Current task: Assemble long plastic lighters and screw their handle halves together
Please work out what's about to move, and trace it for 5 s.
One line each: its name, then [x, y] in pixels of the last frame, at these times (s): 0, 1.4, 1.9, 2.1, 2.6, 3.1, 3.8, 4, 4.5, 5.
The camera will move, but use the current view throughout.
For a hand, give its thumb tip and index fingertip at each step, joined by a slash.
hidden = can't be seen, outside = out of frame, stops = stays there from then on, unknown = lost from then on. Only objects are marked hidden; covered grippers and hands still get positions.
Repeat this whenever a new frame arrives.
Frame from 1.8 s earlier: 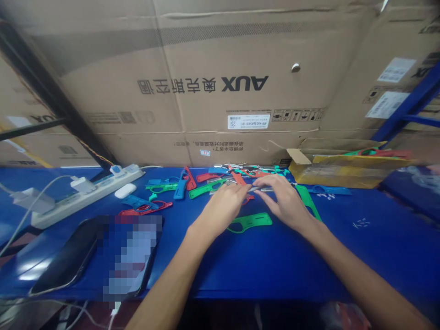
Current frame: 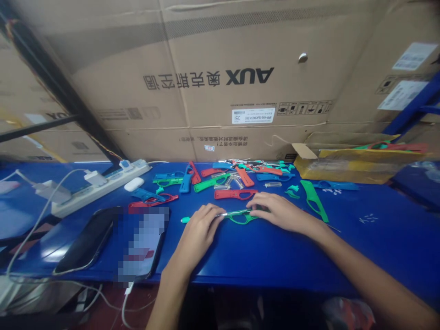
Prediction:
metal lighter tube with green tip: [214, 216] [214, 215] [210, 218] [208, 217] [205, 222] stops
right hand: [250, 212]/[247, 211] [252, 211]/[253, 213] [253, 213]/[253, 213] [253, 214]/[252, 215] [251, 215]/[251, 216] [251, 212]/[254, 215] [252, 212]/[254, 216] [254, 212]/[252, 216] [266, 219]/[254, 218] [255, 211]/[252, 213]

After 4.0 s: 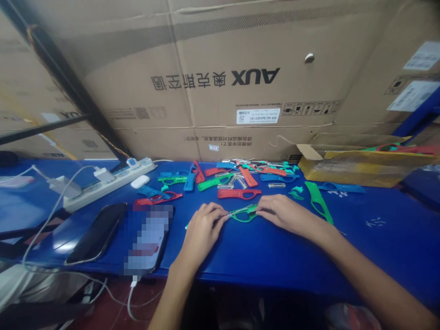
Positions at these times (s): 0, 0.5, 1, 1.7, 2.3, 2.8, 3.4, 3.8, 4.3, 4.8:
green lighter handle half: [249, 212] [250, 211] [249, 212] [248, 213] [249, 212] [250, 213] [256, 211] [261, 212] stops
metal lighter tube with green tip: [210, 221] [209, 220] [208, 221] [207, 221] [207, 222] [210, 222] [226, 211] [226, 206] stops
left hand: [227, 217]/[229, 218] [227, 216]/[229, 219] [226, 216]/[228, 218] [226, 217]/[228, 218] [226, 217]/[228, 218] [226, 216]/[228, 217] [228, 209]/[232, 211] [234, 211]/[235, 208] [232, 218]/[236, 207] [248, 190]/[247, 196]
right hand: [257, 212]/[255, 215] [269, 219]/[257, 218] [258, 211]/[255, 212] [256, 212]/[256, 214] [253, 211]/[256, 214] [258, 210]/[258, 208] [259, 208]/[262, 207] [262, 207]/[256, 197] [288, 194]/[287, 191] [291, 196]/[294, 196]

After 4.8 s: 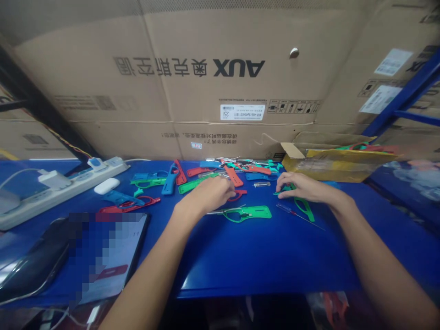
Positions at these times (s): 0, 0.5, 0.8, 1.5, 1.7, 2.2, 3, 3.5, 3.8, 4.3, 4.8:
small green trigger: [278, 193] hidden hidden hidden hidden hidden hidden [244, 195] [246, 193] [237, 204] [237, 213]
left hand: [233, 193]/[232, 198] [244, 205]/[242, 207] [234, 217]/[231, 212] [224, 210]/[225, 212] [223, 212]/[222, 212] [236, 217]/[231, 215] [236, 203]/[236, 201] [246, 191]/[244, 190] [244, 194]/[244, 190] [233, 203]/[236, 202] [231, 214]/[229, 213]
right hand: [276, 196]/[279, 195] [261, 194]/[259, 194] [251, 212]/[247, 211] [250, 211]/[237, 211] [250, 211]/[238, 211] [249, 211]/[238, 212] [249, 207]/[241, 206] [248, 189]/[247, 189] [247, 189]/[250, 191] [248, 219]/[249, 217] [248, 220]/[250, 218]

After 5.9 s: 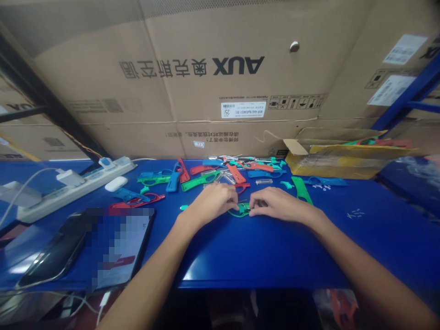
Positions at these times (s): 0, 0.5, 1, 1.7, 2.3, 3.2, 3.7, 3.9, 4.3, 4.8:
left hand: [238, 207]/[235, 207] [237, 206]/[233, 209] [232, 205]/[238, 208] [231, 200]/[236, 205] [231, 202]/[234, 206] [237, 207]/[234, 207] [238, 203]/[235, 204] stops

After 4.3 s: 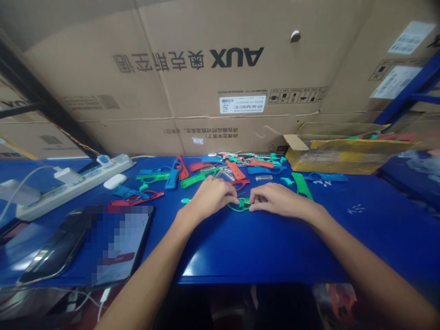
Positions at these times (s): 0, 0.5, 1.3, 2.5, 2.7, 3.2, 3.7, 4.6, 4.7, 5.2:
metal lighter tube with green tip: [205, 202] [207, 201] [206, 200] hidden hidden [215, 203] [217, 203] [200, 204] stops
left hand: [238, 200]/[234, 202] [240, 200]/[236, 200] [237, 200]/[235, 200] [230, 192]/[232, 195] [225, 197]/[227, 200] [223, 201]/[228, 201] [226, 201]/[232, 205] [229, 192]/[232, 191] [227, 178]/[228, 178] [230, 173]/[227, 175]
right hand: [248, 210]/[254, 209] [249, 209]/[254, 208] [249, 209]/[254, 206] [243, 204]/[251, 204] [243, 204]/[239, 201] [244, 206]/[239, 204] [245, 207]/[239, 205] [245, 204]/[244, 207] [248, 194]/[246, 197] [266, 178]/[261, 175]

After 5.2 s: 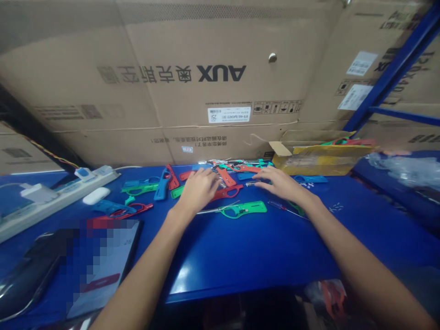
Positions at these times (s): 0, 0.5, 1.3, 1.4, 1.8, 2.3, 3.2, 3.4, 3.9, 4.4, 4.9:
clear lighter gas tank: [252, 183] [243, 176] [232, 190] [232, 190] [232, 191] [232, 191] [233, 192] [233, 193] [237, 188] stops
blue lighter handle half: [311, 180] [311, 180] [311, 180] [311, 180] [304, 178] [289, 168] [280, 176] stops
tiny white plastic part: hidden hidden hidden hidden hidden hidden hidden [300, 184] [277, 178] [246, 186] [243, 185]
left hand: [220, 180]/[218, 182] [233, 184]/[228, 174] [240, 189]/[235, 193] [240, 190]/[235, 194] [240, 191]/[233, 198] [240, 191]/[234, 197] [240, 193]/[233, 199] [240, 193]/[234, 199] [241, 193]/[238, 195] [239, 194]/[240, 194] [240, 194]/[243, 187]
right hand: [255, 184]/[250, 180] [247, 181]/[245, 179] [302, 184]/[302, 187] [302, 184]/[300, 187] [299, 182]/[295, 180] [287, 169]/[283, 166] [298, 187]/[301, 185] [298, 184]/[300, 186] [278, 175]/[283, 177] [246, 188]/[246, 185] [244, 187]/[242, 184]

